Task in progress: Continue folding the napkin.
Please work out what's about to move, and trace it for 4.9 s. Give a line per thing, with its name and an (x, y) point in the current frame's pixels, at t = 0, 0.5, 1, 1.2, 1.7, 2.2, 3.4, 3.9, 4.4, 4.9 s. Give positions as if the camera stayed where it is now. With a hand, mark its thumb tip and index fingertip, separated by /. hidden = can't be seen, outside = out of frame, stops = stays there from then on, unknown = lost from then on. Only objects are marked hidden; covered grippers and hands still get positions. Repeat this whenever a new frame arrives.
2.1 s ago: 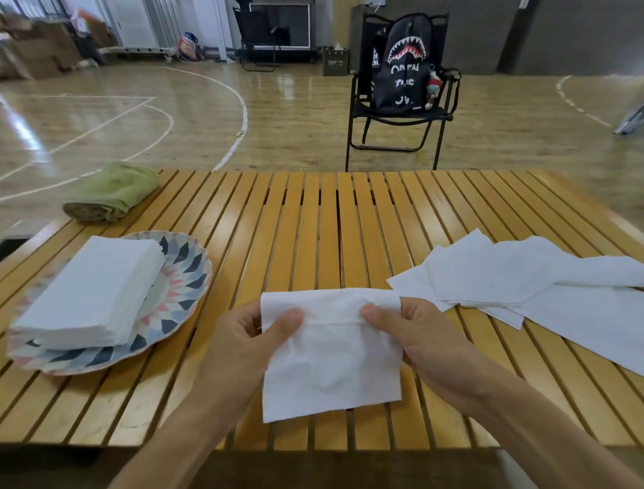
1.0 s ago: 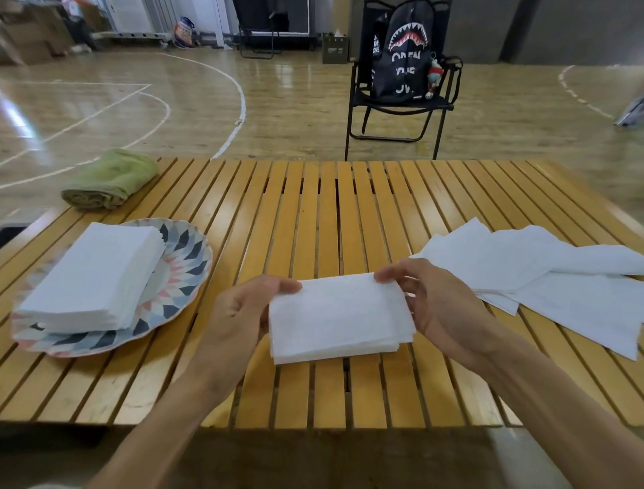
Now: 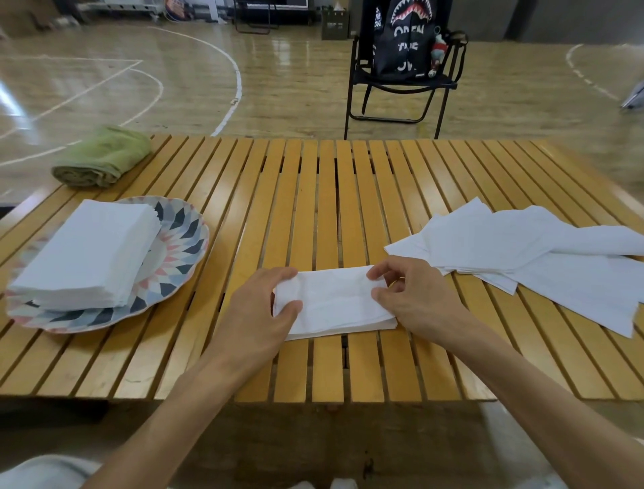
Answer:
white paper napkin: (493, 239) (493, 239) (493, 239) (493, 239) (507, 237) (360, 247) (326, 285) (322, 273) (324, 246) (330, 280)
left hand: (301, 295)/(294, 260) (322, 309)/(323, 269) (310, 310)/(313, 269) (309, 307)/(310, 269) (312, 306)/(315, 269) (324, 288)/(301, 243) (285, 253)/(301, 262) (282, 250)/(278, 249) (270, 251)/(259, 220) (292, 280)/(295, 256)
right hand: (372, 285)/(368, 272) (347, 301)/(340, 268) (410, 261)/(410, 244) (440, 258)/(449, 252) (446, 229)/(442, 232) (416, 222)/(395, 219) (361, 279)/(376, 220) (371, 251)/(374, 260) (395, 228)/(376, 241) (375, 279)/(373, 275)

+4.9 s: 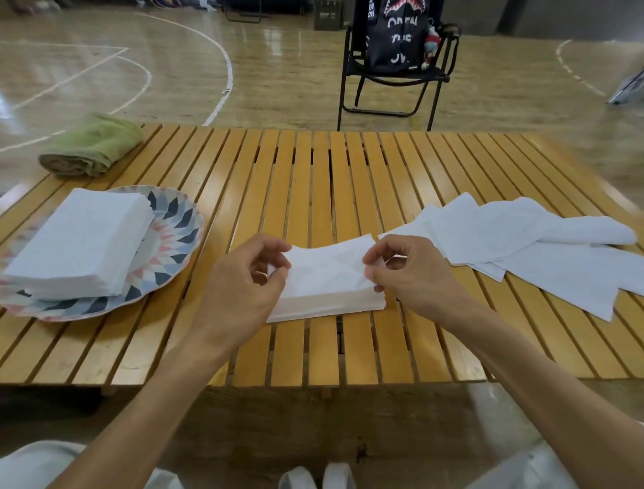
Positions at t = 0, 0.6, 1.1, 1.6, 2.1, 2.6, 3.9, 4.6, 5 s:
white paper napkin: (326, 267) (327, 280) (327, 284) (332, 277) (332, 277) (332, 277) hidden hidden hidden
white paper napkin: (463, 228) (463, 228) (463, 228) (463, 228) (464, 222) (382, 233) (334, 262) (331, 273) (331, 275)
left hand: (289, 267)/(292, 244) (291, 284)/(302, 270) (309, 297)/(316, 289) (305, 294)/(315, 286) (305, 294)/(317, 280) (324, 288)/(310, 240) (285, 261)/(290, 246) (291, 277)/(289, 253) (309, 286)/(313, 252)
right hand: (369, 267)/(367, 263) (362, 282)/(360, 278) (346, 286)/(335, 273) (437, 243)/(449, 230) (464, 238)/(462, 246) (414, 218)/(413, 229) (378, 249)/(380, 241) (369, 263)/(377, 243) (348, 281)/(340, 248)

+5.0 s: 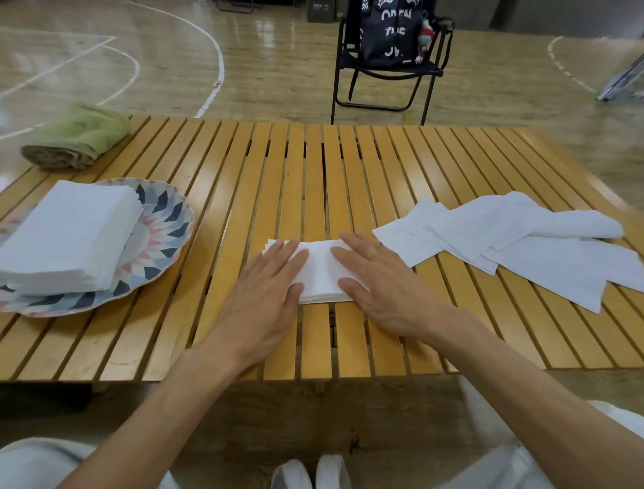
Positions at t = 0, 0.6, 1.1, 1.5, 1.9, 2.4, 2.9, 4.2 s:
white paper napkin: (480, 223) (480, 223) (480, 223) (386, 223) (329, 243) (325, 253) (325, 260) (329, 265)
left hand: (301, 280)/(306, 246) (296, 283)/(294, 246) (297, 283)/(295, 245) (297, 267)/(298, 231) (272, 230)/(277, 214) (282, 252)/(283, 217) (280, 258)/(277, 236) (292, 278)/(300, 249)
right hand: (341, 275)/(332, 242) (394, 239)/(395, 225) (418, 246)/(437, 238) (402, 216)/(391, 197) (383, 230)/(389, 229) (387, 214)/(362, 240) (369, 256)/(372, 270) (369, 252)/(362, 244)

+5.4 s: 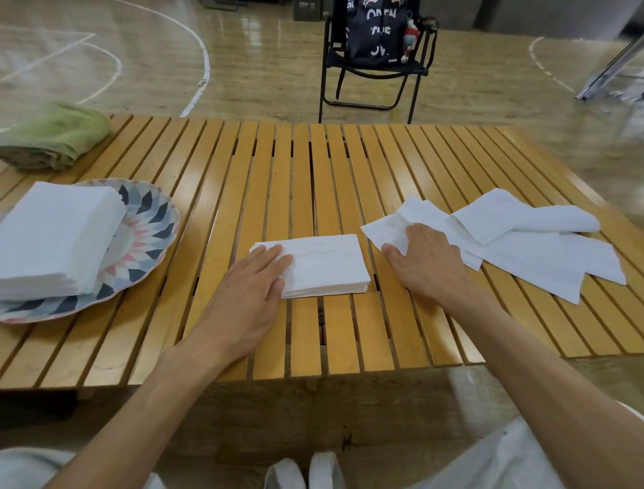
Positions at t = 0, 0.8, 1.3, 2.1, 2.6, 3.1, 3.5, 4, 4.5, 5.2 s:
white paper napkin: (439, 228) (367, 181) (303, 224) (307, 262) (305, 262) (306, 259) (297, 259) (269, 254) (271, 269) (276, 262)
stack of folded white napkins: (314, 271) (314, 271) (314, 271) (314, 271) (302, 270) (305, 266) (290, 265) (249, 269) (260, 273) (268, 261)
left hand: (280, 277)/(289, 248) (296, 269)/(290, 241) (260, 233)/(274, 243) (264, 260)/(262, 283) (266, 268)/(251, 242) (265, 270)/(249, 239) (272, 254)/(244, 214) (268, 255)/(263, 218) (268, 268)/(266, 218) (270, 255)/(258, 214)
right hand: (389, 241)/(407, 236) (393, 193)/(393, 170) (358, 219)/(348, 227) (352, 255)/(361, 270) (343, 254)/(364, 251) (338, 251)/(350, 261) (328, 248)/(325, 232) (295, 228)/(302, 189) (284, 262)/(276, 223) (290, 258)/(282, 217)

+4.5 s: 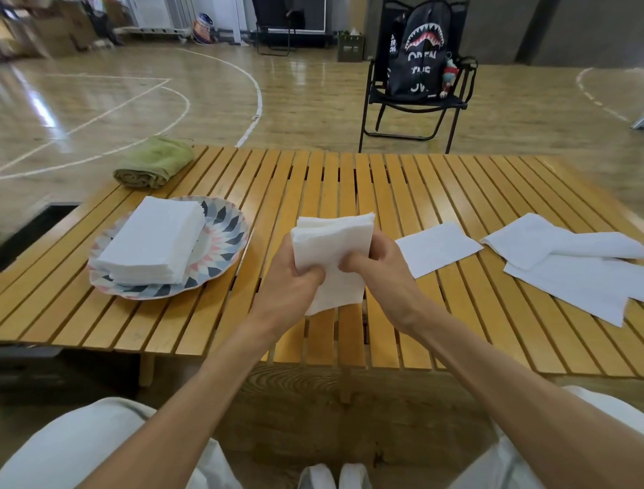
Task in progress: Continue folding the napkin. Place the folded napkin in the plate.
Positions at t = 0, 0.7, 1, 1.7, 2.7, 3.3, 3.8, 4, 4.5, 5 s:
white paper napkin: (332, 266) (335, 262) (334, 253) (328, 253) (162, 203) (134, 214) (133, 219) (141, 226) (158, 230) (158, 230)
stack of folded white napkins: (332, 262) (334, 257) (334, 249) (328, 248) (162, 207) (134, 219) (133, 224) (142, 231) (158, 235) (158, 235)
left hand: (324, 270)/(325, 229) (326, 259)/(319, 225) (322, 248)/(321, 216) (319, 258)/(315, 230) (149, 219)/(158, 193) (121, 223)/(141, 203) (126, 195)/(138, 178) (153, 208)/(158, 188) (155, 224)/(151, 200) (163, 211)/(161, 182)
right hand: (340, 264)/(334, 232) (343, 263)/(338, 228) (345, 250)/(335, 221) (338, 259)/(333, 247) (205, 209)/(206, 220) (173, 215)/(184, 217) (171, 199)/(184, 191) (161, 211)/(174, 192) (171, 225)/(185, 202) (190, 220)/(200, 202)

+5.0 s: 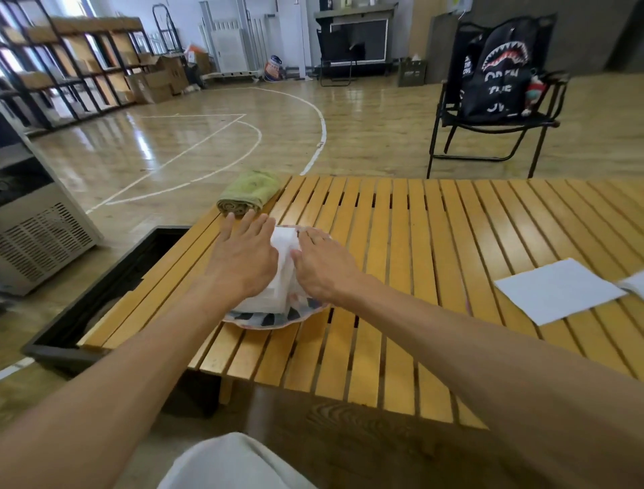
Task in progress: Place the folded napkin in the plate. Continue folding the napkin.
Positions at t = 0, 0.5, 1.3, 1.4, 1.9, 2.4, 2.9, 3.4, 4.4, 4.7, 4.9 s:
white paper napkin: (558, 289) (552, 290) (507, 332) (522, 334) (508, 336) (530, 355) stops
white paper napkin: (634, 284) (634, 284) (634, 284) (634, 284) outside (549, 254) (494, 262) (499, 268) (485, 277) (480, 311) (480, 316)
left hand: (272, 241)/(269, 213) (510, 303)/(512, 286) (497, 320)/(484, 316) (493, 319)/(482, 318) (474, 325)/(463, 309) (508, 300)/(492, 282) (467, 248)/(468, 270) (521, 279)/(500, 262) (483, 291)/(493, 283) (470, 332)/(480, 328) (463, 340)/(475, 334)
right hand: (295, 250)/(301, 232) (538, 285)/(537, 275) (530, 318)/(520, 320) (570, 302)/(555, 299) outside (614, 248)/(602, 251) (591, 251)/(579, 249) (602, 261)/(589, 257) (585, 301)/(576, 304) (588, 359)/(563, 343) (594, 376)/(565, 353)

